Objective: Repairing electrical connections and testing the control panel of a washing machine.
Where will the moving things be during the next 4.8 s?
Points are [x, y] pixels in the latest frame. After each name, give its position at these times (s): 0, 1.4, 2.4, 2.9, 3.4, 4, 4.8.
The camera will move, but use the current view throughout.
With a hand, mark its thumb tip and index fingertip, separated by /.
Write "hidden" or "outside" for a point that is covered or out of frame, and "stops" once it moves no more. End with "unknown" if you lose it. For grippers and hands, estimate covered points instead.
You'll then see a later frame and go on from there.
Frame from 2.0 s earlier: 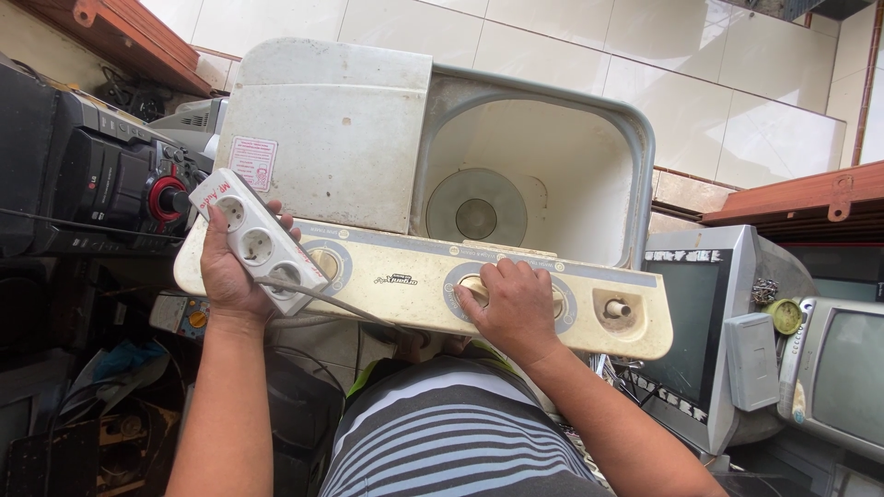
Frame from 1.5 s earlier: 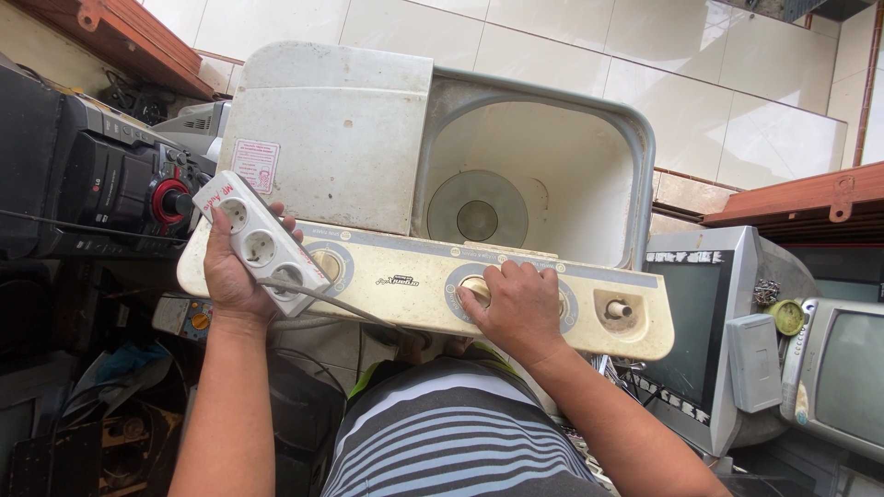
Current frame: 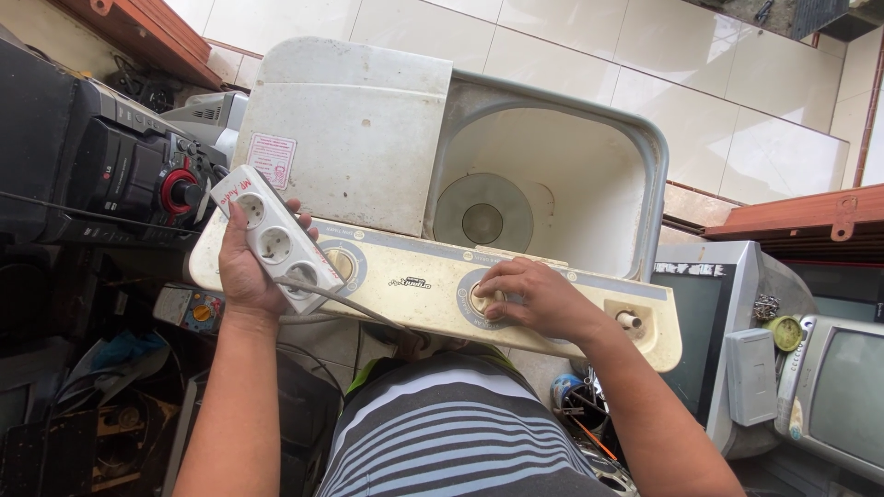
white three-socket power strip with plug: [274, 243] [269, 242] [271, 238] [285, 223] [279, 225] [284, 224] [292, 222]
left hand: [236, 203]/[278, 194] [222, 207]/[275, 202] [218, 212]/[260, 209] [233, 202]/[261, 189] [223, 204]/[259, 183] [232, 204]/[259, 190] [234, 212]/[261, 197]
right hand: [479, 315]/[481, 298] [470, 296]/[489, 286] [491, 272]/[503, 287] [493, 269]/[504, 285] [494, 268]/[517, 289] [478, 269]/[518, 298] [486, 281]/[518, 300]

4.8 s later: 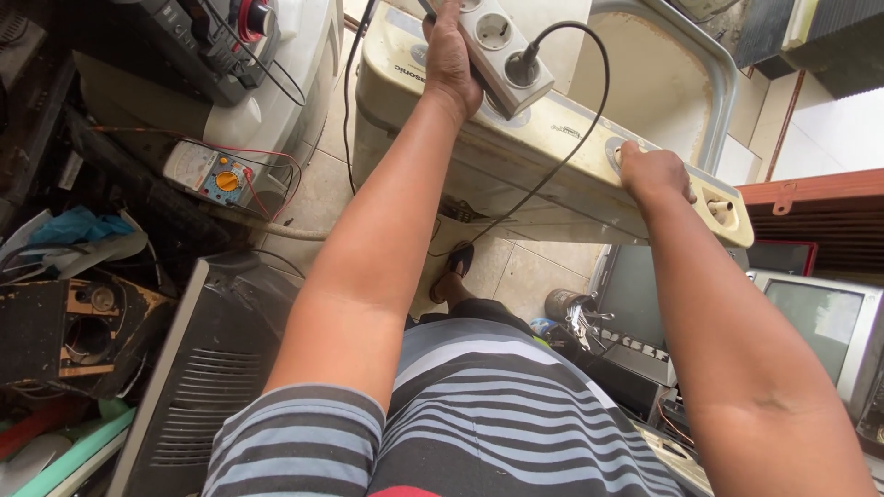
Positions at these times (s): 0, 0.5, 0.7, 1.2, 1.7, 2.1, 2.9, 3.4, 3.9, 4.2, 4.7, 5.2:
left hand: outside/[452, 0] outside/[453, 5] outside/[453, 7] outside outside outside outside outside stops
right hand: [634, 144]/[644, 172] [634, 147]/[644, 177] [624, 147]/[628, 144] [634, 164]/[628, 158] [623, 144]/[637, 156] [639, 160]/[629, 148] [658, 151]/[649, 160] [637, 158]/[643, 170] [640, 171]/[617, 145] [623, 167]/[638, 157] [620, 152]/[645, 165] [643, 156]/[656, 161]

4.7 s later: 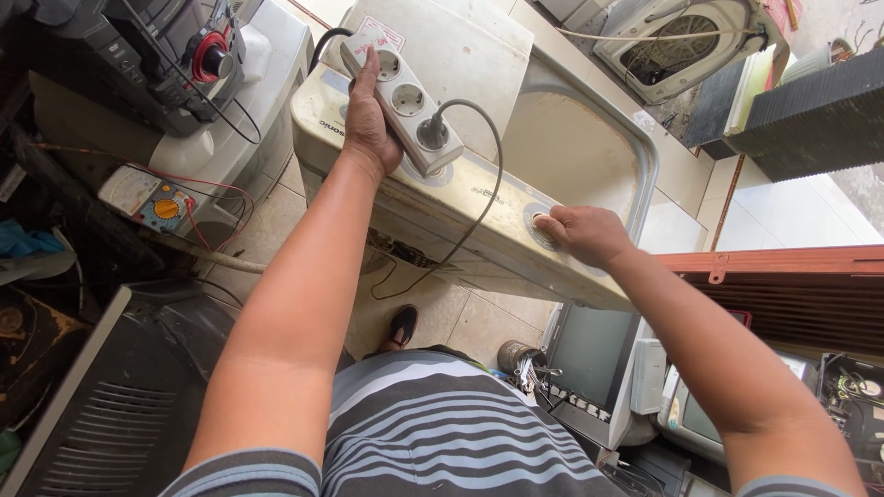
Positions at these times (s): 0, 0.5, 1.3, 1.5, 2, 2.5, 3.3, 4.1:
left hand: [371, 49]/[389, 43] [372, 52]/[389, 45] [377, 48]/[392, 48] [376, 49]/[394, 46] [375, 47]/[393, 45] [376, 49]/[396, 49] [373, 46]/[400, 57] [380, 50]/[398, 48]
right hand: [538, 220]/[563, 234] [557, 226]/[569, 232] [544, 213]/[560, 237] [542, 217]/[562, 239] [544, 215]/[567, 240] [541, 219]/[555, 238] [542, 213]/[554, 228] [555, 238]/[542, 211]

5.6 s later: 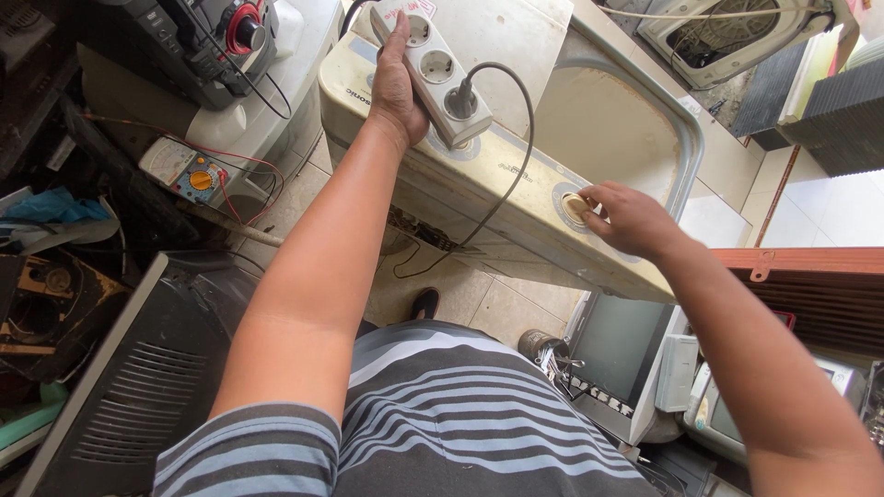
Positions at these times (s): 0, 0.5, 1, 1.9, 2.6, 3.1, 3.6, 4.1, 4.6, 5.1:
right hand: [581, 212]/[579, 204] [605, 206]/[602, 215] [598, 186]/[595, 203] [579, 197]/[597, 224] [576, 193]/[597, 220] [576, 192]/[593, 220] [575, 194]/[587, 222] [591, 176]/[603, 217] [580, 196]/[593, 217] [577, 195]/[599, 208]

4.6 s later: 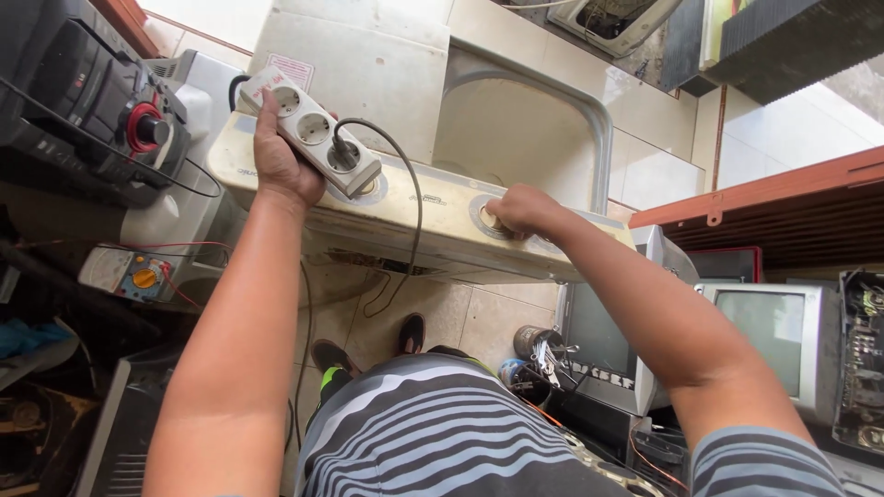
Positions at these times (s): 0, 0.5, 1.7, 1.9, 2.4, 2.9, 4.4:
white three-socket power strip with plug: [312, 130] [314, 129] [314, 129] [315, 130] [314, 131] [341, 114] [342, 115]
cream washing machine control knob: [493, 215] [493, 215] [493, 216] [494, 216] [497, 209] [508, 200] [505, 206]
left hand: [266, 90]/[297, 94] [265, 89]/[292, 85] [265, 88]/[295, 91] [266, 87]/[296, 91] [289, 86]/[319, 97] [328, 66]/[329, 87] [328, 66]/[329, 89]
right hand: [495, 209]/[511, 226] [494, 208]/[514, 216] [496, 206]/[517, 223] [496, 201]/[518, 224] [487, 203]/[508, 218] [509, 190]/[517, 204] [512, 217]/[495, 205]

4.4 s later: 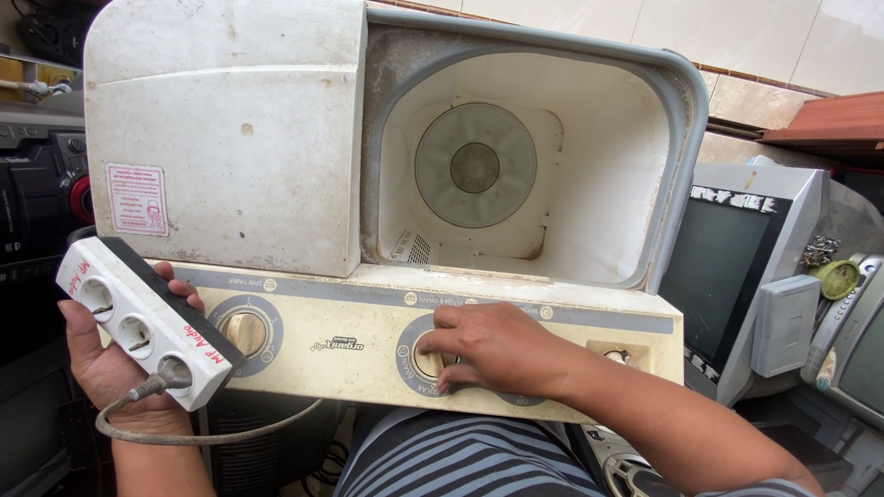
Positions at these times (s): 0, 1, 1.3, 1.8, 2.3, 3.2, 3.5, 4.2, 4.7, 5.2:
white three-socket power strip with plug: [144, 327] [141, 329] [139, 329] [135, 332] [130, 332] [129, 331] [135, 322] [162, 317] [161, 309] [161, 309]
cream washing machine control knob: [435, 355] [434, 357] [434, 355] [429, 359] [425, 359] [420, 360] [420, 359] [453, 338] [441, 346] [449, 338]
left hand: [66, 308]/[140, 260] [63, 311]/[142, 262] [60, 312]/[139, 262] [54, 318]/[122, 264] [42, 324]/[119, 274] [36, 332]/[103, 291] [46, 320]/[95, 284] [82, 313]/[110, 290] [99, 310]/[126, 285] [96, 313]/[135, 283]
right hand: [434, 389]/[422, 351] [424, 380]/[450, 355] [417, 371]/[449, 356] [426, 373]/[421, 351] [417, 369]/[421, 350] [408, 369]/[416, 350] [412, 373]/[424, 349] [464, 349]/[471, 342] [452, 372]/[438, 327] [444, 357]/[474, 333]

